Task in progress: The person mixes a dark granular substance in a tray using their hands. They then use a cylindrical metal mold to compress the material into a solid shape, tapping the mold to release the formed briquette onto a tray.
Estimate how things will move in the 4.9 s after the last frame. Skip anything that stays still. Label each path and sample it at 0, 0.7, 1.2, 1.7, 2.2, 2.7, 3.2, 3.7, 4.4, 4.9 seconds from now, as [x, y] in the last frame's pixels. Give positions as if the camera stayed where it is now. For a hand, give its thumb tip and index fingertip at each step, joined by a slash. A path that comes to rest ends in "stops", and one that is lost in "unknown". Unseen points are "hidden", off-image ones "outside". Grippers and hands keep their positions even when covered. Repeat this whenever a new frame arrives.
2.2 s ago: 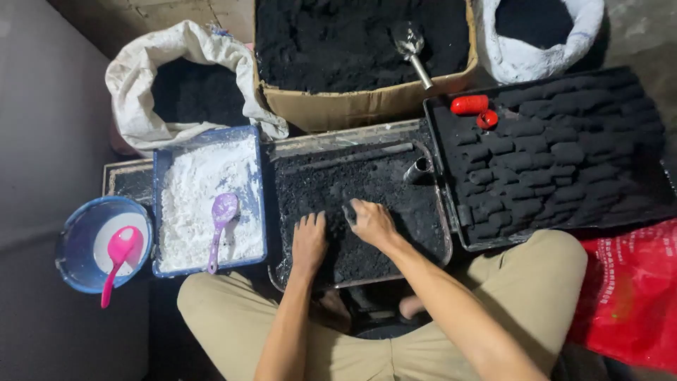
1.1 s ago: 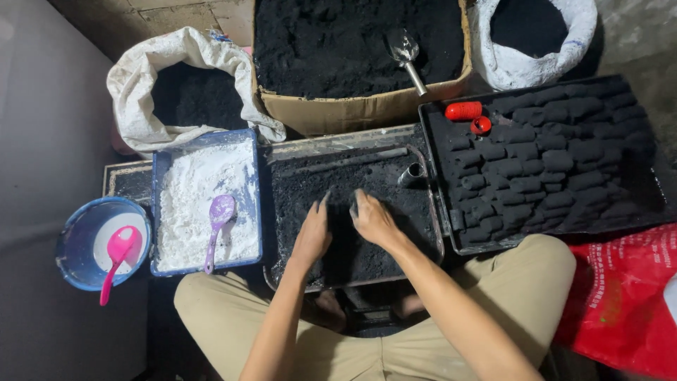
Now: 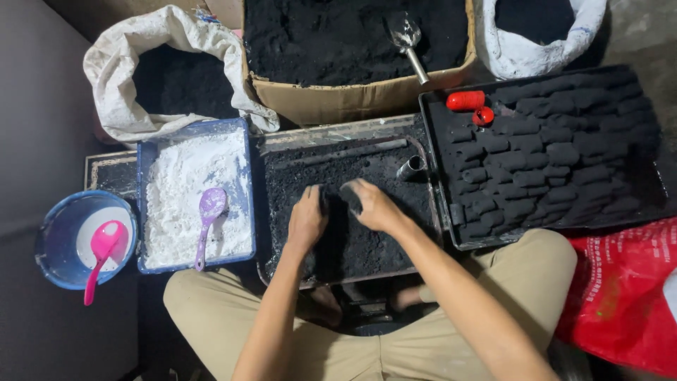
left hand: [324, 206]/[320, 190] [319, 210]/[318, 185] [325, 209]/[323, 189] [330, 207]/[318, 183] [312, 217]/[304, 207] [322, 227]/[321, 202] [356, 235]/[353, 204] [326, 212]/[321, 182] [314, 215]/[311, 188] [321, 210]/[315, 193]
right hand: [351, 213]/[345, 189] [362, 199]/[353, 184] [362, 211]/[352, 187] [359, 239]/[364, 184] [332, 217]/[329, 209] [343, 191]/[343, 183] [358, 188]/[353, 173] [368, 200]/[363, 189] [334, 240]/[329, 217] [356, 210]/[350, 185]

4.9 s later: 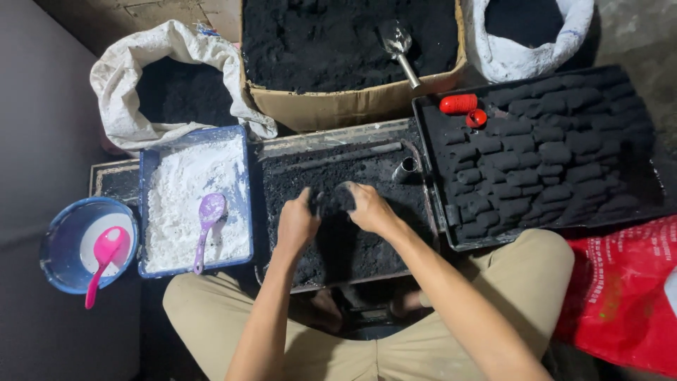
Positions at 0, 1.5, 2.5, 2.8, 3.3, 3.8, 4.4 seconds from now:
black charcoal powder mixture: [343, 220] [342, 222] [342, 218] [337, 218] stops
left hand: [316, 211]/[310, 195] [314, 209]/[308, 182] [315, 198]/[317, 199] [304, 217]/[293, 197] [297, 221]/[289, 199] [306, 225]/[291, 201] [332, 228]/[296, 203]
right hand: [351, 211]/[345, 187] [349, 192]/[345, 178] [354, 197]/[356, 189] [356, 237]/[375, 185] [329, 265]/[326, 204] [331, 214]/[325, 192] [331, 209]/[330, 186]

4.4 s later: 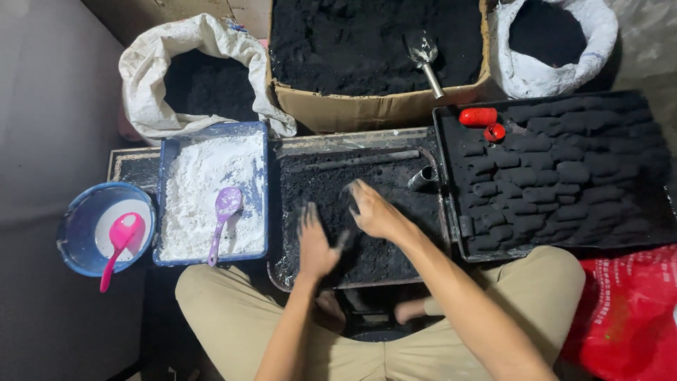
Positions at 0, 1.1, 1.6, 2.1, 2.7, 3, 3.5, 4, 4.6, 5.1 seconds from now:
left hand: [349, 230]/[315, 203] [337, 205]/[326, 182] [327, 205]/[302, 182] [353, 226]/[342, 207] [330, 217]/[331, 188] [320, 215]/[320, 185] [334, 212]/[331, 210] [325, 218]/[327, 210] [328, 214]/[334, 187] [351, 255]/[328, 219]
right hand: [351, 211]/[350, 188] [362, 205]/[370, 182] [355, 239]/[374, 192] [347, 256]/[349, 210] [359, 220]/[349, 197] [363, 211]/[356, 188] [354, 210]/[353, 194] [360, 214]/[354, 197] [356, 209]/[357, 203] [350, 257]/[350, 205]

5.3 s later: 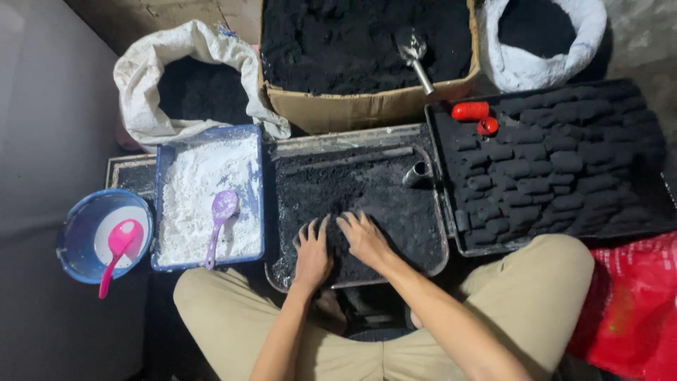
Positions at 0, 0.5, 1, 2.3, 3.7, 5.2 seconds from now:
left hand: [333, 251]/[326, 216] [317, 227]/[313, 204] [325, 211]/[322, 211] [320, 206]/[326, 193] [327, 237]/[324, 198] [325, 209]/[311, 189]
right hand: [351, 241]/[337, 219] [364, 222]/[357, 201] [354, 210]/[344, 192] [362, 209]/[350, 187] [343, 240]/[338, 196] [353, 204]/[351, 191]

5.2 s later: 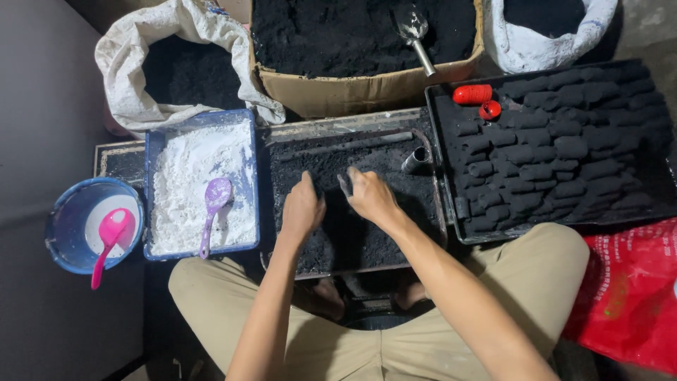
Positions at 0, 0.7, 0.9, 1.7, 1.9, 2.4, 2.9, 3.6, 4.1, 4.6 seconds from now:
left hand: [322, 197]/[308, 177] [320, 205]/[313, 176] [312, 207]/[316, 181] [324, 218]/[304, 192] [325, 218]/[303, 189] [331, 258]/[312, 201] [327, 229]/[309, 178] [328, 221]/[331, 193] [316, 211]/[313, 189] [316, 198]/[315, 197]
right hand: [351, 192]/[349, 178] [349, 206]/[348, 198] [359, 207]/[349, 186] [363, 242]/[383, 186] [336, 243]/[352, 180] [356, 253]/[365, 190] [356, 248]/[363, 199] [357, 243]/[364, 201] stops

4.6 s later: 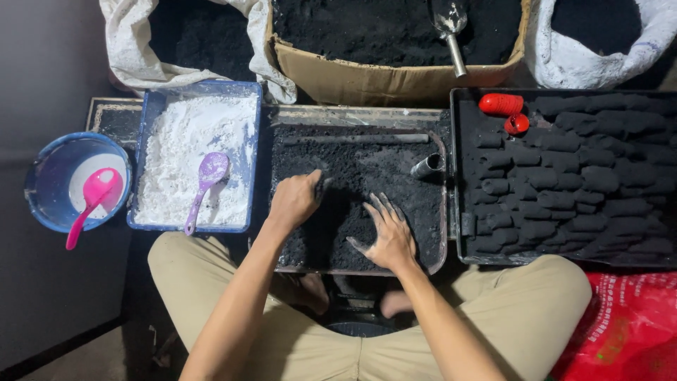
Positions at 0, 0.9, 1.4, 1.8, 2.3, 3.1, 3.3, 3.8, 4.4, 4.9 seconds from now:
black charcoal powder mixture: [347, 206] [350, 206] [350, 205] [350, 205] [346, 205] [331, 201] [330, 200] [330, 198] stops
left hand: [316, 191]/[314, 189] [312, 203]/[315, 174] [322, 198]/[318, 164] [318, 191]/[317, 187] [318, 198]/[311, 169] [303, 200]/[307, 181] stops
right hand: [351, 242]/[364, 206] [352, 241]/[366, 203] [353, 242]/[366, 205] [353, 241]/[366, 205] [356, 237]/[365, 205] [327, 200]/[327, 186] [335, 193]/[330, 173] [338, 183]/[336, 168] [333, 165]/[322, 156] [320, 213]/[327, 149]

